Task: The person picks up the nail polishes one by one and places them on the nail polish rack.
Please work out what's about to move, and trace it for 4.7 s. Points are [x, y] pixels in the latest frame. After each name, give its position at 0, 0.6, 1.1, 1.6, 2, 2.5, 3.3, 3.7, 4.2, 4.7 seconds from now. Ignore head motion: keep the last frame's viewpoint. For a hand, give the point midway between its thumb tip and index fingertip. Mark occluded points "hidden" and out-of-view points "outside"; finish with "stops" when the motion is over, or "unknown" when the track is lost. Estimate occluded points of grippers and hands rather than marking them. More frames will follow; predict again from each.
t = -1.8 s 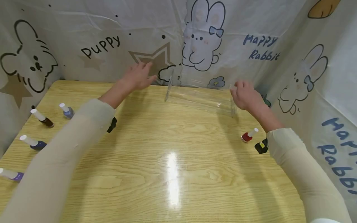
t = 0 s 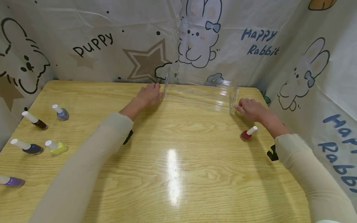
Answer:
clear acrylic nail polish rack: [201, 91] [201, 91] [202, 92] [202, 93] [202, 92] [203, 93] [200, 85] [192, 84] [182, 83] [174, 83]
left hand: [161, 91] [163, 92] [163, 96] [164, 94] [164, 95] [165, 96] [160, 90] [153, 90] [142, 90] [135, 90]
right hand: [236, 108] [233, 110] [233, 110] [234, 110] [235, 110] [238, 109] [238, 98] [232, 96] [221, 94] [213, 95]

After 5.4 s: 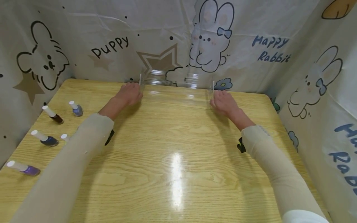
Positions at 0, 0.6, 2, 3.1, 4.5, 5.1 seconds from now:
right hand: [214, 100] [211, 100] [210, 100] [233, 95] [266, 123] [258, 135]

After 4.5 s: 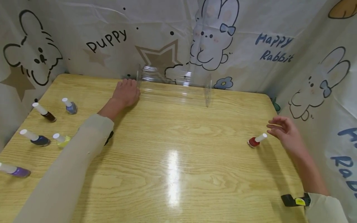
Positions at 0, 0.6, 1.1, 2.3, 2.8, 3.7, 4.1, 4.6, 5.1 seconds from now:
red nail polish bottle: [255, 141] [255, 141] [255, 141] [251, 123] [234, 109] [211, 85] [201, 78] [188, 71] [173, 65]
right hand: [268, 124] [259, 136] [253, 139] [248, 120] [232, 107] [210, 84] [199, 77] [186, 71] [172, 65]

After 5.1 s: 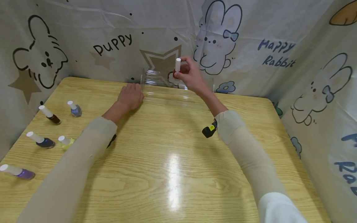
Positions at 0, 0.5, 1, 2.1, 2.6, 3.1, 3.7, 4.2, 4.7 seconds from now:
red nail polish bottle: [177, 69] [167, 66] [163, 63] [159, 68] [159, 68] [159, 70] stops
right hand: [176, 69] [166, 66] [162, 63] [158, 67] [158, 67] [158, 70] [157, 71] [157, 71] [166, 68]

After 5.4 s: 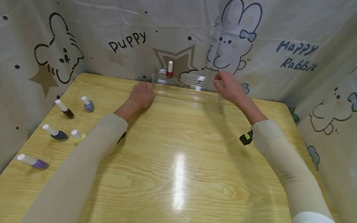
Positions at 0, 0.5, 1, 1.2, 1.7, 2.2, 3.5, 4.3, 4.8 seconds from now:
left hand: [151, 92] [151, 92] [151, 92] [151, 92] [151, 92] [151, 92] [147, 82] [105, 92] [82, 111]
right hand: [213, 81] [224, 94] [225, 103] [225, 107] stops

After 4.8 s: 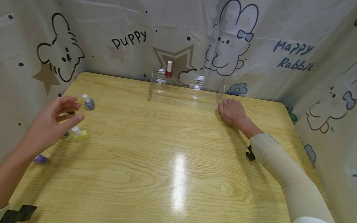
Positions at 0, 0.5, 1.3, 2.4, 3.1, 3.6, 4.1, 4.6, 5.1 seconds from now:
yellow nail polish bottle: [81, 134] [81, 134] [81, 134] [84, 134] [89, 133] [102, 126] [132, 115] [155, 106] [169, 95]
left hand: [84, 108] [78, 120] [82, 129] [86, 132] [92, 130] [105, 123] [135, 113] [158, 104] [171, 94]

